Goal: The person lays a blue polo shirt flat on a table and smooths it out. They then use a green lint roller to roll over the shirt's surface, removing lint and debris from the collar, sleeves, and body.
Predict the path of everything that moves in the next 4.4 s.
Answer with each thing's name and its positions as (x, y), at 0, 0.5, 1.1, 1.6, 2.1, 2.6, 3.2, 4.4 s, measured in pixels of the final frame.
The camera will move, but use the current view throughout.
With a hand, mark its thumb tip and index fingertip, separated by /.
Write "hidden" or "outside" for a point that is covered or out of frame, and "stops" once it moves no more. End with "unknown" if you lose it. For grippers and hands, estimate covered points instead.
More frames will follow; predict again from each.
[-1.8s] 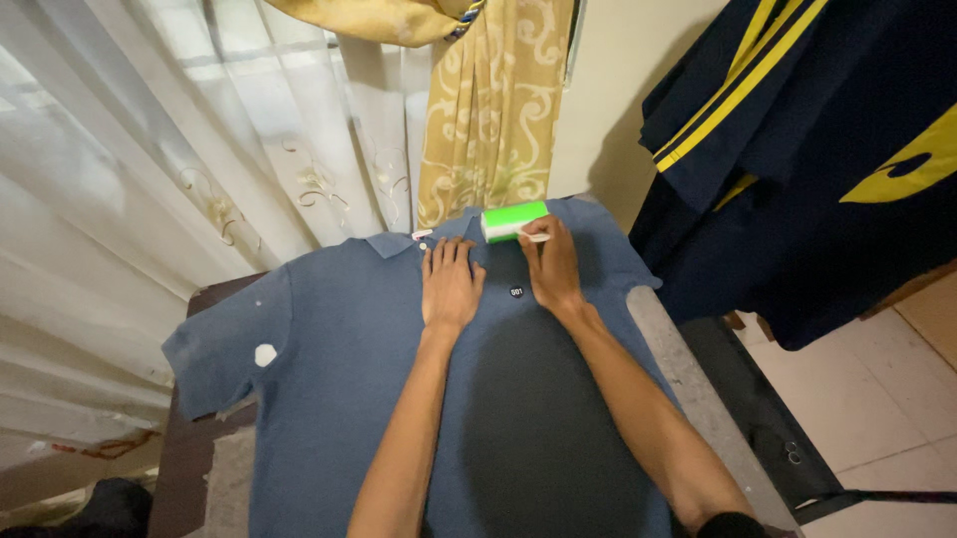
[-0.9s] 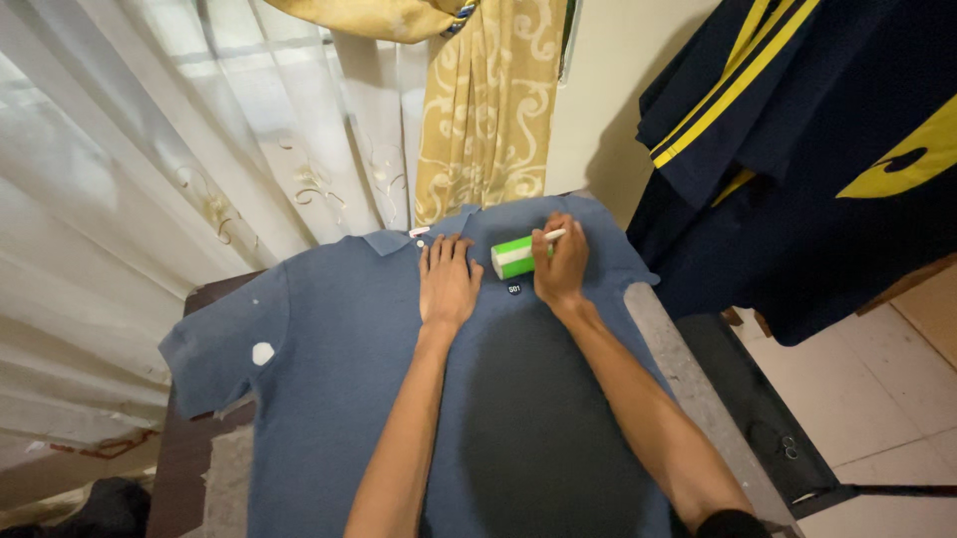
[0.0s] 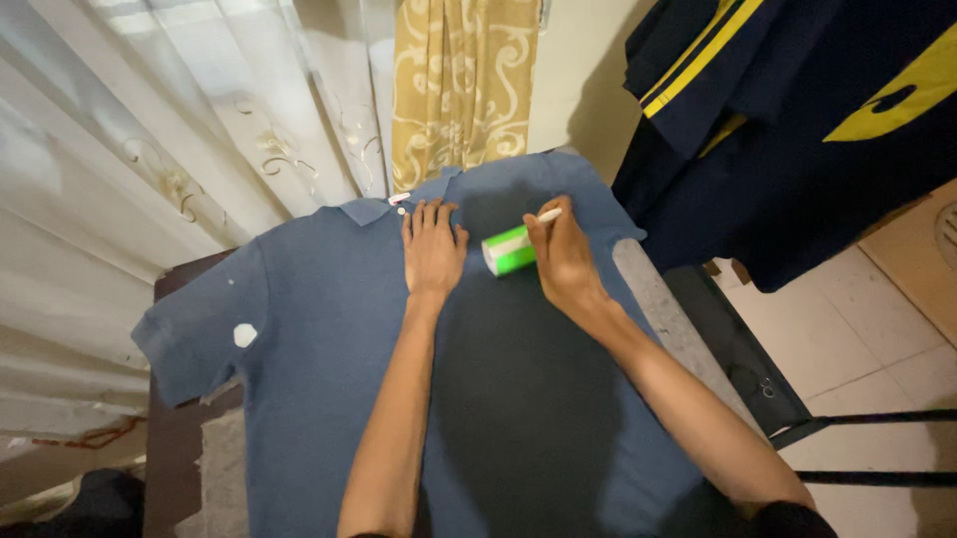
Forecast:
green and white lint roller: (513, 247) (488, 182) (492, 192) (486, 173) (491, 189) (486, 170) (493, 197) (507, 171)
right hand: (529, 219)/(543, 220) (499, 205)/(510, 197) (498, 202)/(508, 195) (486, 214)/(496, 194) (489, 205)/(502, 195) (485, 213)/(497, 195) (496, 199)/(507, 197) (515, 195)/(519, 177)

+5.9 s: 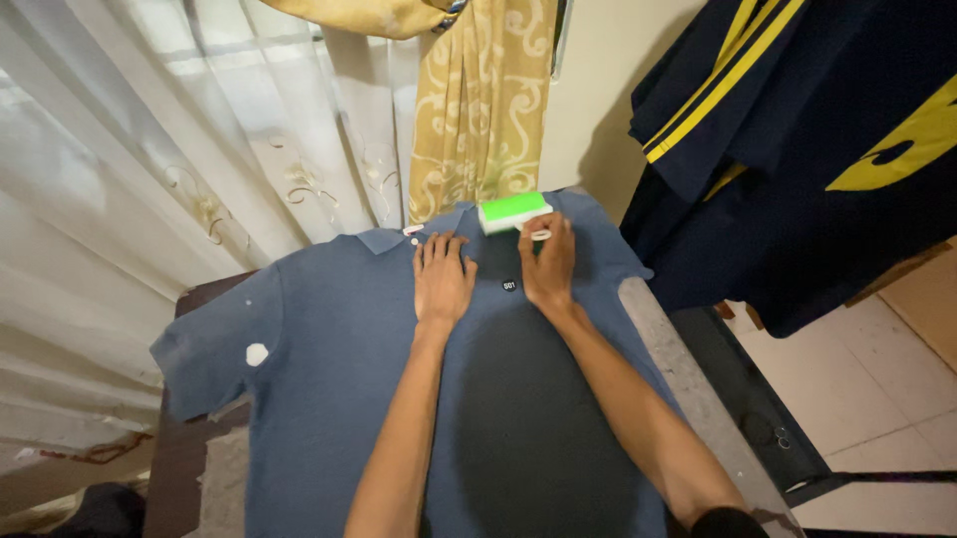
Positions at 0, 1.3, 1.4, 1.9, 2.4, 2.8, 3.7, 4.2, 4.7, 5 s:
green and white lint roller: (514, 215) (556, 312) (548, 293) (511, 212) (562, 336) (532, 276) (573, 362) (551, 309) (543, 294) (532, 271)
left hand: (468, 259)/(463, 239) (470, 260)/(465, 240) (468, 259)/(465, 240) (467, 260)/(462, 240) (467, 260)/(463, 241) (467, 262)/(464, 242) (477, 275)/(483, 258) (480, 294)/(478, 266) (476, 299)/(477, 276) (474, 298)/(476, 276)
right hand: (525, 228)/(535, 227) (575, 326)/(583, 323) (564, 316)/(569, 314) (510, 244)/(525, 234) (585, 374)/(589, 368) (541, 297)/(549, 288) (595, 399)/(608, 389) (569, 339)/(578, 332) (558, 321)/(568, 310) (545, 303)/(555, 290)

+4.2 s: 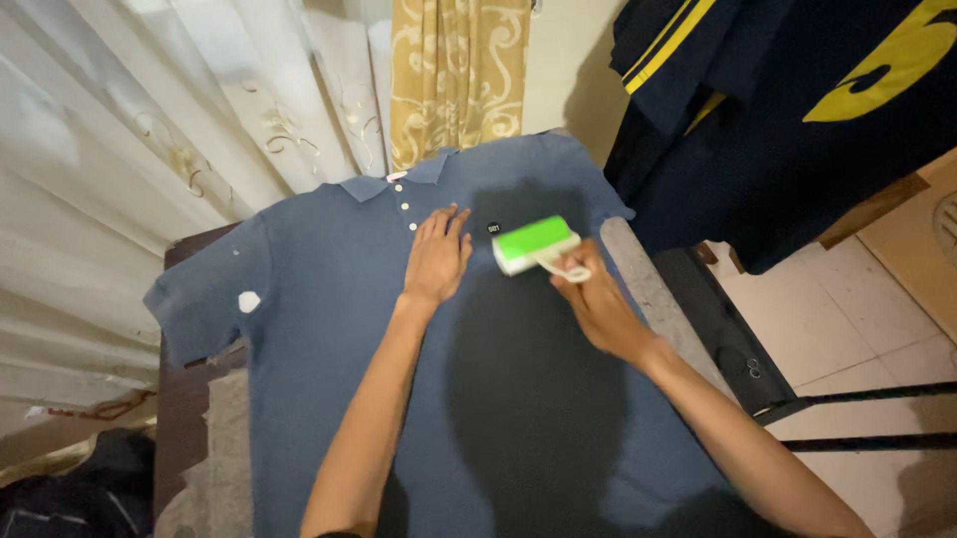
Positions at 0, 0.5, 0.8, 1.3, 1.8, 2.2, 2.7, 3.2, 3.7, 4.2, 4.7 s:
green and white lint roller: (537, 248) (529, 233) (518, 211) (566, 300) (505, 180) (562, 283) (538, 250) (547, 272) (579, 325) (533, 257) (534, 260)
left hand: (468, 237)/(465, 209) (463, 242)/(464, 220) (461, 241)/(462, 220) (464, 241)/(463, 217) (460, 243)/(461, 221) (465, 241)/(466, 220) (462, 241)/(463, 221) (464, 244)/(465, 224) (466, 247)/(467, 227) (466, 262)/(472, 242) (482, 269)/(475, 243)
right hand: (555, 277)/(564, 270) (544, 260)/(554, 249) (531, 243)/(542, 230) (591, 336)/(601, 325) (515, 209)/(527, 199) (588, 321)/(594, 311) (545, 276)/(561, 274) (554, 317)/(555, 299) (602, 360)/(597, 344) (537, 296)/(538, 279) (540, 299)/(539, 281)

